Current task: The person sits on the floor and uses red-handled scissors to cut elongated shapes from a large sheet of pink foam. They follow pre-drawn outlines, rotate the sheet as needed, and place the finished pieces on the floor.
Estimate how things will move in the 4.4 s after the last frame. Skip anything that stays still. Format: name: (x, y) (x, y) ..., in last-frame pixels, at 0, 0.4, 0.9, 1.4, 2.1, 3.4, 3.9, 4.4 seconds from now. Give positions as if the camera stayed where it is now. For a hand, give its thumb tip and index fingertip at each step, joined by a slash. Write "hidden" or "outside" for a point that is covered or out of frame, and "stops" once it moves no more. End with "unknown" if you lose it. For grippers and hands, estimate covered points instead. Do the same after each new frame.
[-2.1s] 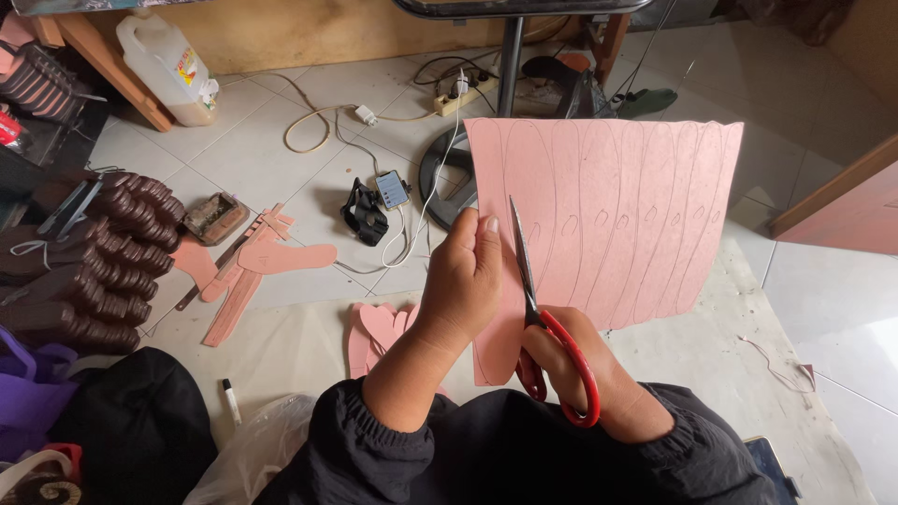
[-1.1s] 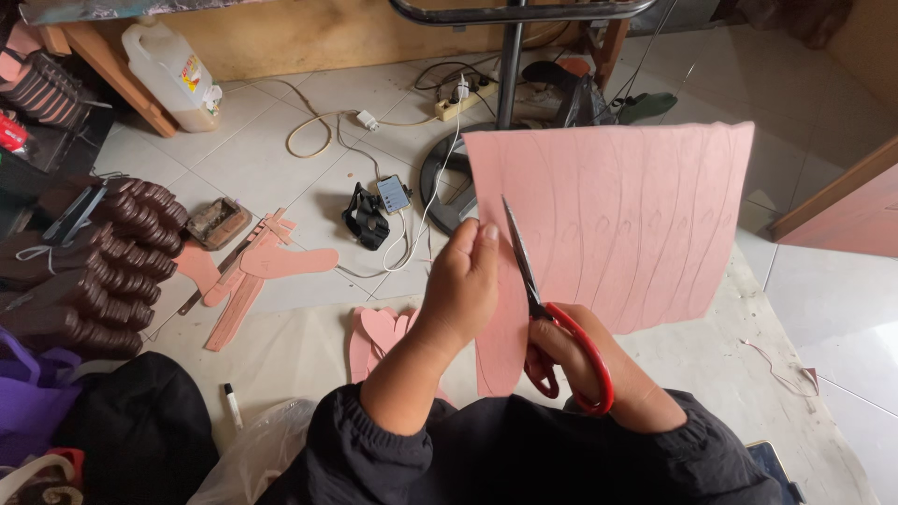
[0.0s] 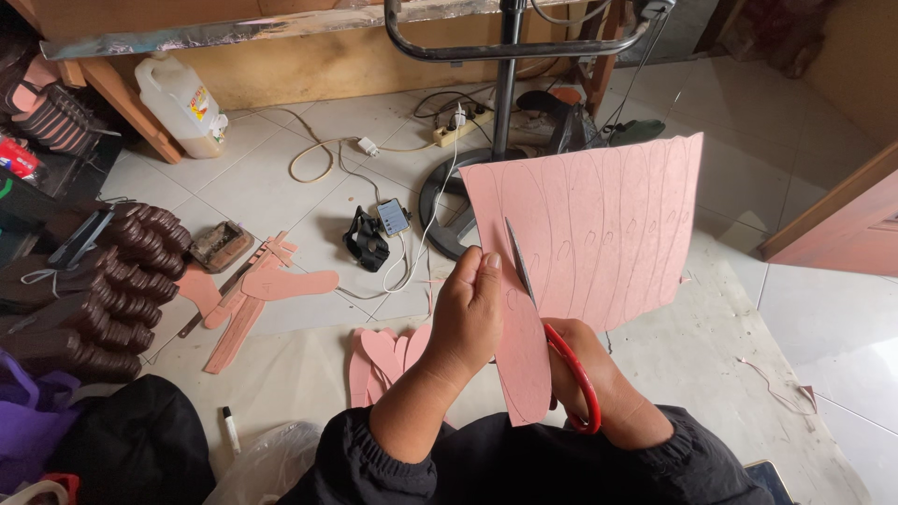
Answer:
red-handled scissors: (544, 327) (544, 327) (534, 342) (544, 348) (544, 346) (554, 350) (554, 352) (563, 354)
large pink foam sheet: (592, 236) (592, 234) (563, 238) (576, 246) (571, 247) (580, 254) (570, 255) (588, 247)
elongated pink foam strip: (519, 330) (518, 329) (499, 336) (513, 356) (513, 346) (528, 356) (523, 352) (542, 374)
left hand: (494, 256)/(494, 285) (494, 255)/(496, 282) (454, 230)/(462, 251) (479, 241)/(479, 261) (473, 240)/(479, 249) (488, 246)/(498, 249) (485, 244)/(495, 254) (508, 259)/(512, 279)
right hand: (528, 335)/(519, 358) (524, 336)/(520, 360) (525, 352)/(528, 376) (512, 362)/(504, 363) (514, 355)/(505, 362) (510, 362)/(510, 362) (512, 354)/(509, 360) (517, 349)/(514, 352)

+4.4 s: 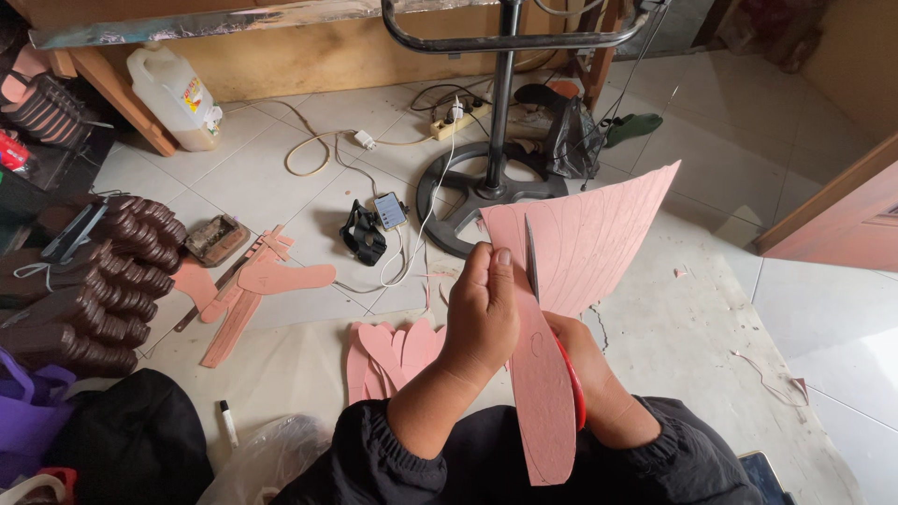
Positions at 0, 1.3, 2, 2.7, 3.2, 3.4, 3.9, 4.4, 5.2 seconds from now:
red-handled scissors: (560, 348) (511, 270) (525, 274) (523, 266) (550, 320) (549, 321) (549, 319) (558, 315) (558, 321)
large pink foam sheet: (585, 241) (571, 241) (573, 246) (566, 248) (589, 252) (589, 253) (573, 248) (600, 249) (604, 244)
elongated pink foam strip: (539, 368) (532, 370) (542, 381) (545, 380) (551, 384) (551, 385) (550, 385) (550, 396) (541, 392)
left hand: (506, 253)/(510, 273) (474, 233)/(482, 243) (489, 247)/(498, 250) (488, 244)/(498, 242) (509, 257)/(517, 269) (506, 255)/(521, 255) (507, 254)/(521, 251) (524, 265)/(541, 264) (525, 266)/(543, 263)
right hand: (515, 342)/(511, 345) (512, 346)/(506, 340) (511, 350)/(512, 355) (515, 347)/(515, 355) (523, 344)/(523, 347) (527, 345)/(526, 351) (525, 342)/(525, 346) (531, 339)/(533, 339) (540, 336)/(536, 344)

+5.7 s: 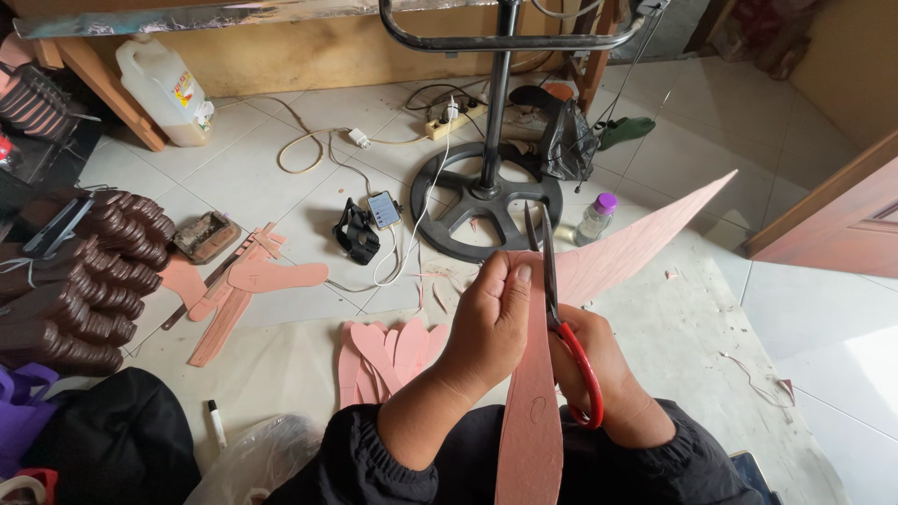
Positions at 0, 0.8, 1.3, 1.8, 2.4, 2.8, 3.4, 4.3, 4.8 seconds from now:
red-handled scissors: (554, 317) (547, 320) (551, 321) (553, 322) (550, 319) (551, 316) (555, 316) (570, 314) (584, 293)
large pink foam sheet: (624, 248) (604, 245) (629, 259) (611, 225) (651, 261) (650, 264) (529, 330) (548, 346) (539, 244)
elongated pink foam strip: (533, 396) (523, 397) (521, 404) (531, 410) (520, 408) (505, 409) (466, 407) (465, 398) (514, 439)
left hand: (526, 269)/(539, 268) (520, 262)/(531, 267) (529, 270)/(536, 281) (521, 271)/(544, 279) (524, 277)/(535, 282) (522, 275)/(534, 283) (520, 275)/(530, 282) (531, 280)/(536, 289) (565, 377)/(551, 316)
right hand: (539, 331)/(536, 344) (520, 333)/(515, 331) (538, 339)/(528, 333) (525, 336)/(515, 328) (535, 343)/(525, 340) (546, 346)/(538, 349) (551, 353)/(549, 355) (570, 346)/(569, 353) (559, 307)/(554, 311)

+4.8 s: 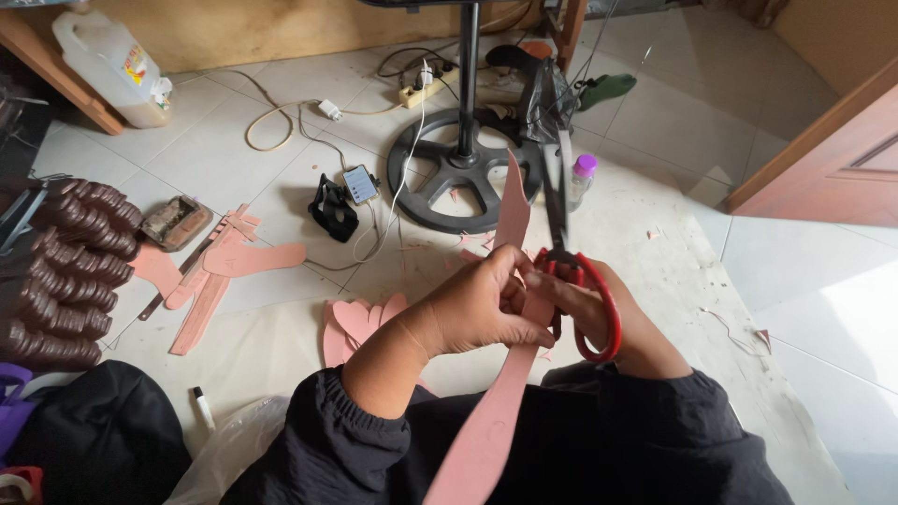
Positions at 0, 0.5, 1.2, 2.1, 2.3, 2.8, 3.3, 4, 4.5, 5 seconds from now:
red-handled scissors: (563, 258) (615, 225) (589, 218) (529, 266) (529, 270) (515, 278) (512, 276) (514, 275) (516, 272) (523, 279)
large pink foam sheet: (514, 210) (589, 298) stops
elongated pink foam strip: (498, 407) (529, 279) (468, 117) (421, 120) (405, 132) (351, 201) (352, 218) (352, 239) (348, 231) (348, 199)
left hand: (547, 343)/(531, 284) (512, 329)/(517, 273) (519, 221)/(528, 221) (501, 210)/(503, 208) (498, 215)/(501, 213) (484, 233)/(491, 223) (479, 234)/(490, 234) (484, 235)/(498, 229) (479, 232)/(490, 221) (476, 236)/(489, 227)
right hand: (538, 274)/(535, 279) (582, 231)/(582, 232) (552, 229)/(535, 227) (505, 297)/(497, 290) (505, 303)/(499, 296) (492, 302)/(489, 283) (491, 305)/(488, 275) (499, 298)/(501, 294) (505, 300)/(508, 302) (515, 310)/(518, 315)

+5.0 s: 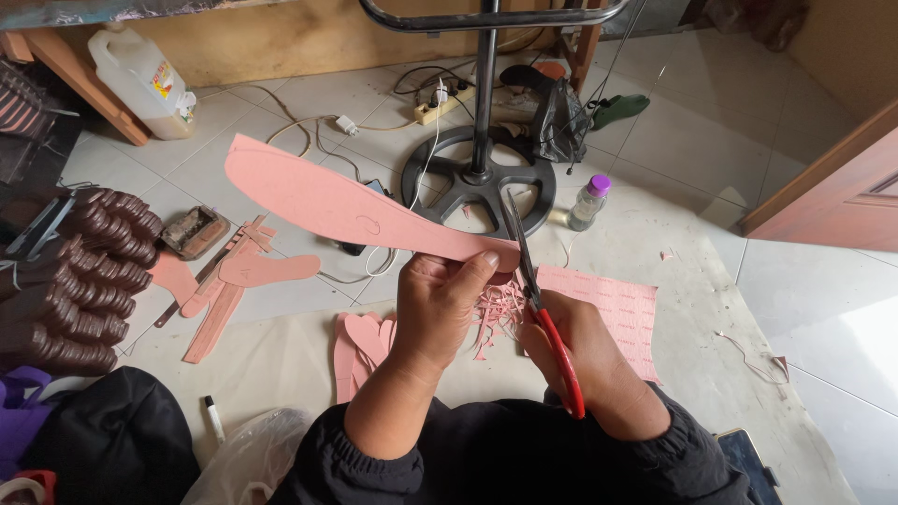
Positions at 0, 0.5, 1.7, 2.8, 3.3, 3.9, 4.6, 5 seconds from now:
red-handled scissors: (535, 299) (538, 303) (542, 298) (547, 294) (540, 298) (541, 300) (536, 295) (565, 279)
elongated pink foam strip: (365, 217) (380, 183) (429, 159) (474, 137) (483, 149) (478, 146) (472, 161) (532, 187)
left hand: (490, 256)/(503, 247) (487, 252)/(496, 245) (512, 258)/(521, 253) (517, 255)/(526, 258) (512, 266)/(527, 265) (511, 260)/(524, 261) (512, 271)/(522, 278) (512, 289)/(522, 303)
right hand: (526, 330)/(529, 335) (537, 337)/(542, 341) (534, 329)/(533, 330) (543, 331)/(544, 342) (530, 330)/(532, 334) (538, 334)/(545, 354) (523, 318)/(522, 329) (529, 301)/(521, 298)

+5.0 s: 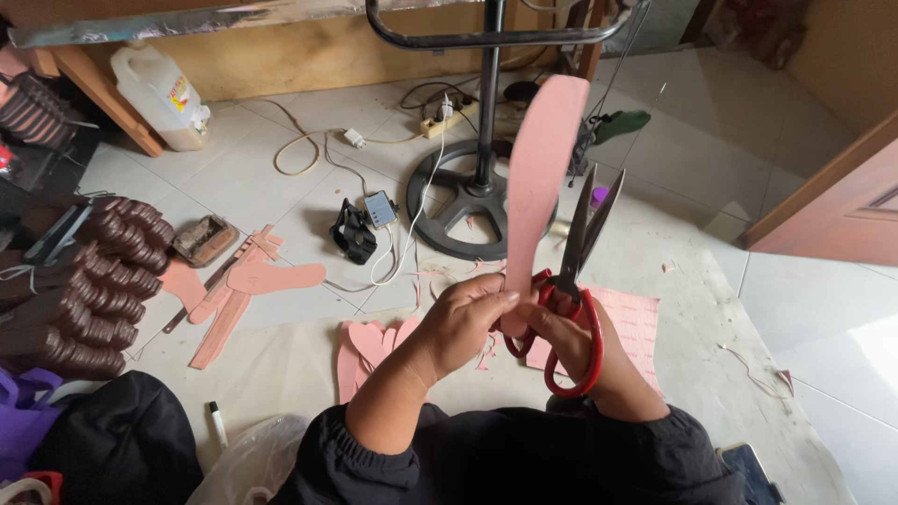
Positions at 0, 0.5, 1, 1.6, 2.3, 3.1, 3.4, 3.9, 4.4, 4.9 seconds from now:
red-handled scissors: (565, 286) (521, 324) (591, 276) (595, 272) (588, 277) (545, 299) (522, 311) stops
elongated pink foam strip: (533, 196) (478, 284) (514, 301) (507, 206) (556, 197) (497, 141) (534, 154) (559, 177) (551, 174) (548, 161)
left hand: (513, 296)/(523, 310) (455, 238)/(465, 245) (507, 293)/(514, 273) (528, 294)/(516, 296) (516, 295)/(509, 298) (479, 255)/(485, 275) (496, 270)/(500, 282) (496, 283)/(502, 284) stops
right hand: (530, 308)/(521, 305) (508, 354)/(522, 372) (545, 284)/(545, 296) (561, 287)/(546, 281) (550, 291)/(531, 299) (514, 303)/(515, 326) (491, 335)/(506, 343) (501, 342)/(523, 359) (505, 328)/(522, 359) (511, 343)/(518, 346)

